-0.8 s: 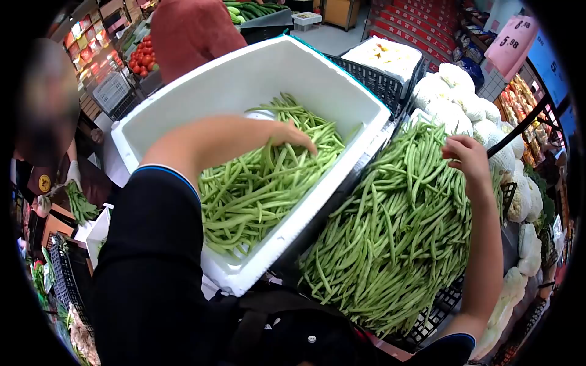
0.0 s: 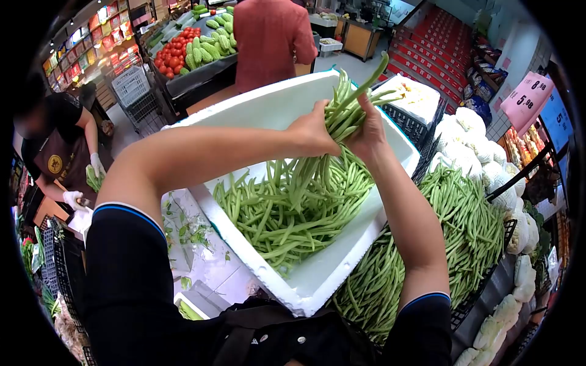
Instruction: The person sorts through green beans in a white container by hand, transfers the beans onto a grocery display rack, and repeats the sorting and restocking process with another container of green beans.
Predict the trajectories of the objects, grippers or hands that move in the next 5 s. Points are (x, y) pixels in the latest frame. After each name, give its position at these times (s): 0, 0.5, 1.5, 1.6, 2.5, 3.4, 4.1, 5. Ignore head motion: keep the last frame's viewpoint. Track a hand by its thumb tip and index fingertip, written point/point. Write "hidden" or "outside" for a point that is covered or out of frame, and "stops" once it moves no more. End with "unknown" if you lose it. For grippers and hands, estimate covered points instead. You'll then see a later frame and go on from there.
white foam box: (288, 188) (288, 188) (288, 188) (288, 188) (288, 188) (269, 186) (292, 174) (290, 175)
large bunch of green beans: (333, 126) (348, 126) (460, 162) (472, 197) hidden hidden hidden hidden
small bunch of green beans: hidden hidden hidden hidden hidden (333, 129) (311, 138) (489, 134)
left hand: (335, 153)/(325, 105) (342, 157)/(337, 130) (489, 155)/(483, 155) (485, 178)/(477, 171) (488, 155)/(471, 151) (175, 153)/(179, 141) (196, 144)/(199, 136) (481, 131)/(453, 98)
right hand: (366, 88)/(341, 99) (385, 80)/(376, 86) (512, 171)/(508, 173) (497, 175)/(499, 178) (502, 205)/(502, 201) (339, 123)/(364, 126) (315, 153)/(330, 134) (476, 126)/(479, 116)

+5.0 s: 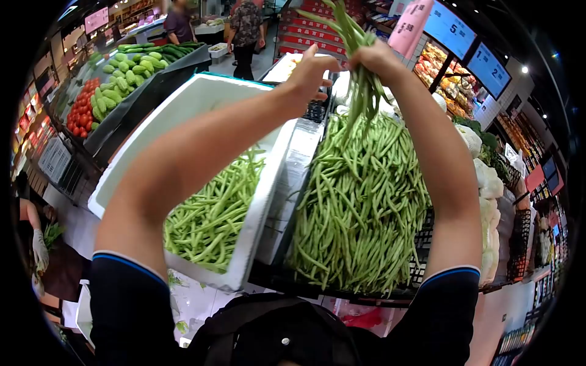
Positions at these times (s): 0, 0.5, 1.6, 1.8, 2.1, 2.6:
white foam box: (201, 181) (201, 181) (201, 181) (205, 189) (203, 191) (371, 287)
small bunch of green beans: (363, 66) (381, 124) hidden hidden hidden hidden
left hand: (338, 63)/(313, 51) (373, 119)/(364, 105) (246, 75)/(224, 69) (117, 164)/(110, 167) (94, 213)/(102, 196) unknown
right hand: (345, 64)/(348, 55) (398, 113)/(402, 118) (369, 168)/(363, 171) (255, 202)/(268, 216) (246, 227)/(252, 223) (468, 365)/(464, 353)

